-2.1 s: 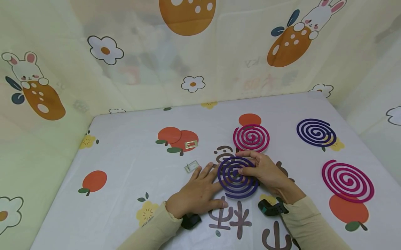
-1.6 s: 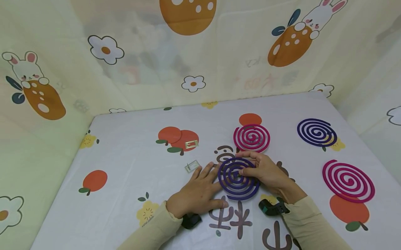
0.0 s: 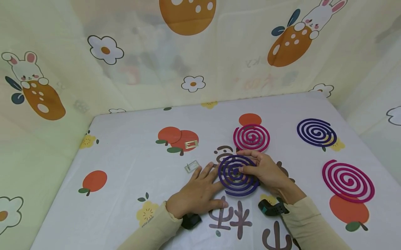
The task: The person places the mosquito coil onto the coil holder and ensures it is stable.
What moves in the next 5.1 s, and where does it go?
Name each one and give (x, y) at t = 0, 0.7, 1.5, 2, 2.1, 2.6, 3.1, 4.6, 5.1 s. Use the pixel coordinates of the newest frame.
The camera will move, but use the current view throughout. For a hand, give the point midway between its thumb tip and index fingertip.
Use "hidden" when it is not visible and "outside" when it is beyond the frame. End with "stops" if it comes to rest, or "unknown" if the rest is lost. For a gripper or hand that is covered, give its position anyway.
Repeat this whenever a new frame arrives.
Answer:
right hand: (243, 160) (243, 160) (243, 159) (243, 161) (243, 161) (242, 162) (242, 162) (249, 166) (258, 175)

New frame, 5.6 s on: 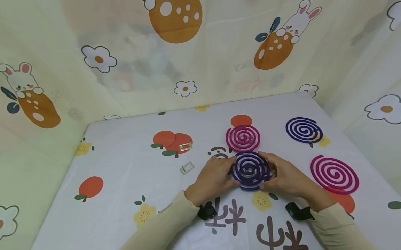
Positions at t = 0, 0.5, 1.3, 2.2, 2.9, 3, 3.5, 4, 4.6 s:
left hand: (243, 169) (249, 169) (251, 169) (252, 169) (249, 160) (246, 157) (219, 147) (199, 161) (193, 168)
right hand: (262, 168) (268, 167) (269, 167) (268, 167) (271, 161) (275, 159) (306, 154) (329, 162) (332, 170)

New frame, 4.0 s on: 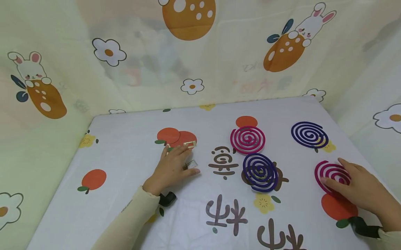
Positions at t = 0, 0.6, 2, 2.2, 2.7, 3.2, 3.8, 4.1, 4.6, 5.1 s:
pink mosquito coil: (338, 181) (335, 185) (302, 197) (295, 196) (268, 192) (238, 186) (220, 182) (218, 179) (212, 178) (212, 181)
small metal coil holder: (191, 165) (191, 165) (209, 179) (211, 181) (215, 184) (215, 186) hidden hidden hidden hidden
left hand: (203, 160) (196, 167) (213, 178) (214, 179) (218, 182) (217, 186) (217, 193) (216, 196) (217, 197) (219, 199)
right hand: (334, 168) (336, 175) (305, 182) (298, 181) (274, 177) (247, 172) (230, 169) (228, 167) (222, 167) (222, 168)

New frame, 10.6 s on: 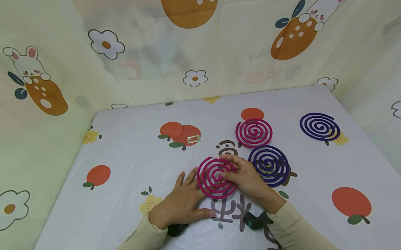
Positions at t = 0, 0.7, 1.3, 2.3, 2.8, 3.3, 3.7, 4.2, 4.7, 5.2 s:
pink mosquito coil: (217, 178) (218, 179) (217, 180) (217, 180) (217, 180) (218, 182) (219, 180) (217, 172) (215, 163) (215, 153)
right hand: (225, 164) (226, 164) (224, 166) (224, 167) (224, 166) (226, 167) (228, 177) (226, 169) (226, 160) (225, 151)

